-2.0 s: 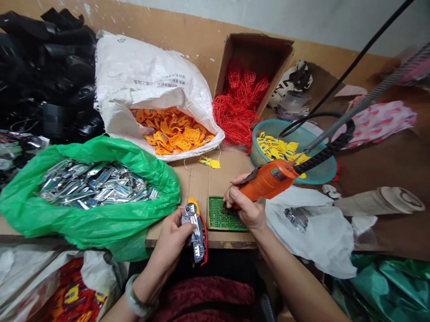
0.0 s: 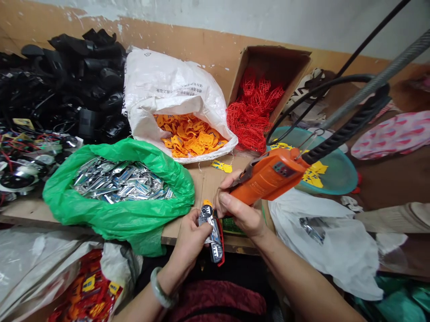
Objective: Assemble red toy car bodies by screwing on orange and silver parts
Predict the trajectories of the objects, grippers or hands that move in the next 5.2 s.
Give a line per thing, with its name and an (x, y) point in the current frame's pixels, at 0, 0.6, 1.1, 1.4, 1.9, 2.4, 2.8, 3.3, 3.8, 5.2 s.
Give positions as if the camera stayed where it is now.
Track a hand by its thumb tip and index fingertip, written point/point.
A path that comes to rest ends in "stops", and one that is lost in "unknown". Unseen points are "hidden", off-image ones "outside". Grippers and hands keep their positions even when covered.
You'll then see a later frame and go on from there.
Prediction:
red and orange toy car body: (212, 233) (213, 235) (207, 224) (207, 223) (209, 225) (211, 226) (211, 226) stops
orange electric screwdriver: (265, 179) (273, 181) (285, 190) (282, 191) (279, 192) (295, 185) (281, 188) (280, 186) hidden (278, 192)
left hand: (212, 225)/(210, 220) (213, 227)/(211, 221) (207, 218)/(203, 214) (208, 217)/(203, 213) (210, 219)/(205, 215) (212, 220)/(208, 216) (213, 220)/(209, 215) (215, 219)/(210, 215) (215, 220)/(209, 216) (212, 222)/(208, 216)
right hand: (222, 195)/(225, 187) (233, 195)/(233, 185) (253, 195)/(256, 189) (250, 195)/(254, 189) (248, 195)/(252, 189) (248, 202)/(247, 190) (233, 208)/(235, 196) (234, 205)/(236, 194) unknown

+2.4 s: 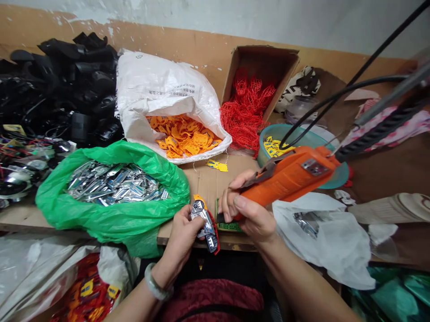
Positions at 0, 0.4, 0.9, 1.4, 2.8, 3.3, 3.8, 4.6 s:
red and orange toy car body: (206, 224) (206, 225) (206, 225) (205, 226) (205, 228) (201, 228) (193, 227) (132, 259)
orange electric screwdriver: (282, 180) (269, 184) (268, 182) hidden (266, 188) (280, 178) (280, 122) (280, 122)
left hand: (206, 218)/(202, 215) (207, 219)/(203, 214) (209, 218)/(204, 214) (209, 219)/(203, 214) (206, 221)/(202, 215) (203, 223)/(199, 215) (180, 229)/(185, 208) (118, 253)/(136, 234)
right hand: (235, 198)/(235, 187) (222, 205)/(225, 193) (223, 202)/(226, 191) unknown

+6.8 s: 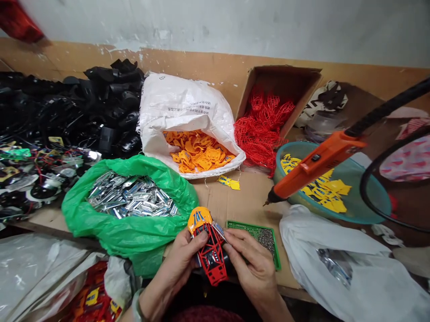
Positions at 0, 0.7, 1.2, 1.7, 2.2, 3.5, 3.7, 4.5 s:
red and orange toy car body: (208, 246) (208, 243) (206, 245) (208, 238) (210, 249) (211, 255) (211, 254) (207, 255)
orange electric screwdriver: (314, 165) (314, 165) (314, 165) (314, 165) (303, 144) (299, 235) (311, 230) (282, 212)
silver side panel: (219, 233) (219, 237) (216, 239) (217, 239) (210, 247) (212, 252) stops
left hand: (210, 232)/(210, 227) (211, 231)/(211, 225) (210, 236)/(209, 227) (225, 244)/(209, 220) (217, 244)/(213, 234) (219, 252)/(216, 240) (220, 252)/(216, 238) (216, 252)/(212, 236)
right hand: (229, 244)/(220, 236) (225, 246)/(216, 239) (225, 253)/(213, 238) (233, 251)/(236, 227) (277, 156)/(288, 149) (257, 231)/(262, 222) (266, 226)/(270, 217) (238, 217)/(240, 205)

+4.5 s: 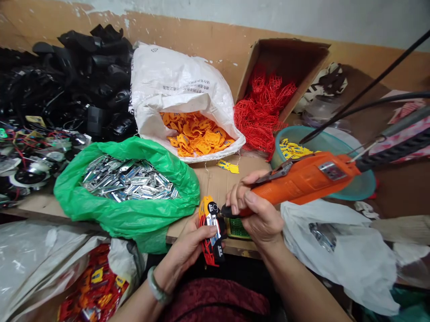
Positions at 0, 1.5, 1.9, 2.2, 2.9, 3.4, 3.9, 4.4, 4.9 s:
orange electric screwdriver: (299, 182) (304, 212) (306, 214) (306, 215) (356, 211) (344, 203) (327, 206) (323, 209) (321, 181)
right hand: (246, 192)/(248, 182) (262, 211)/(266, 204) (262, 213)/(265, 206) (262, 213)/(265, 206) (290, 209)/(294, 199) (276, 209)/(275, 197) (264, 213)/(265, 201) (255, 218)/(258, 208) (272, 188)/(270, 178)

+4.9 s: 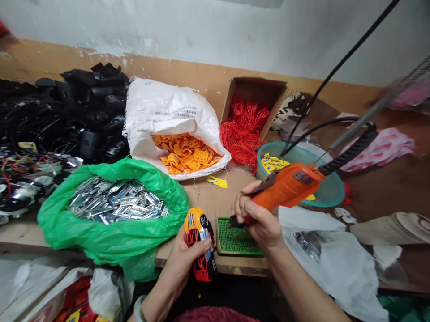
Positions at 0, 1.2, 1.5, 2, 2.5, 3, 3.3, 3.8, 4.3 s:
red and orange toy car body: (200, 244) (190, 238) (197, 238) (199, 240) (195, 236) (195, 233) (195, 230) (200, 227) (199, 227)
orange electric screwdriver: (281, 191) (279, 147) stops
silver side panel: (206, 243) (201, 236) hidden hidden hidden hidden hidden hidden hidden
yellow plastic roof panel: (222, 183) (217, 217) (210, 233) (214, 231) (208, 235) (208, 233) (207, 227) (212, 221) (208, 222)
left hand: (211, 238)/(202, 224) (195, 223)/(191, 221) (197, 224)/(197, 219) (195, 236)/(193, 224) (194, 234)/(191, 220) (196, 235)/(192, 219) (200, 232)/(192, 219) (210, 225)/(197, 220) (208, 226)/(196, 223)
right hand: (246, 199)/(245, 190) (216, 208)/(213, 206) (210, 226)/(210, 223) (209, 240)/(208, 220) (210, 235)/(206, 220) (209, 240)/(204, 219) (211, 236)/(206, 219) (215, 227)/(212, 215) (209, 229)/(205, 218)

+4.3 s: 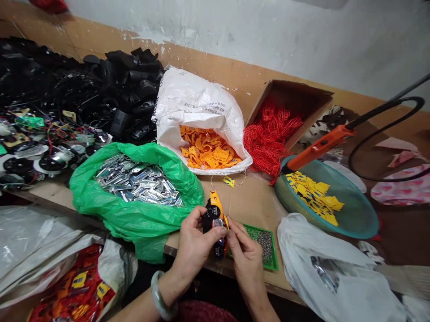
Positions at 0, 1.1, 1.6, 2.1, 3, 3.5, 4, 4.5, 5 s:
red and orange toy car body: (216, 225) (214, 223) (210, 223) (210, 219) (213, 234) (211, 236) (215, 239) stops
orange electric screwdriver: (317, 149) (317, 149) (317, 149) (317, 149) (317, 149) (332, 154) (352, 190) (389, 251) (349, 246)
yellow plastic roof panel: (226, 223) (224, 221) (219, 222) (217, 223) (213, 241) (211, 242) (215, 238) stops
left hand: (226, 227)/(214, 220) (225, 223)/(213, 215) (215, 219)/(207, 214) (227, 229)/(210, 212) (222, 243)/(212, 223) (220, 243)/(211, 221) (223, 242)/(215, 221) (226, 242)/(218, 223) (226, 243)/(218, 223)
right hand: (227, 230)/(222, 218) (226, 227)/(222, 216) (219, 231)/(219, 215) (217, 234)/(219, 217) (310, 195)/(333, 187) (300, 162)/(320, 153) (302, 199)/(304, 187) (305, 229)/(305, 223) (286, 234)/(284, 227)

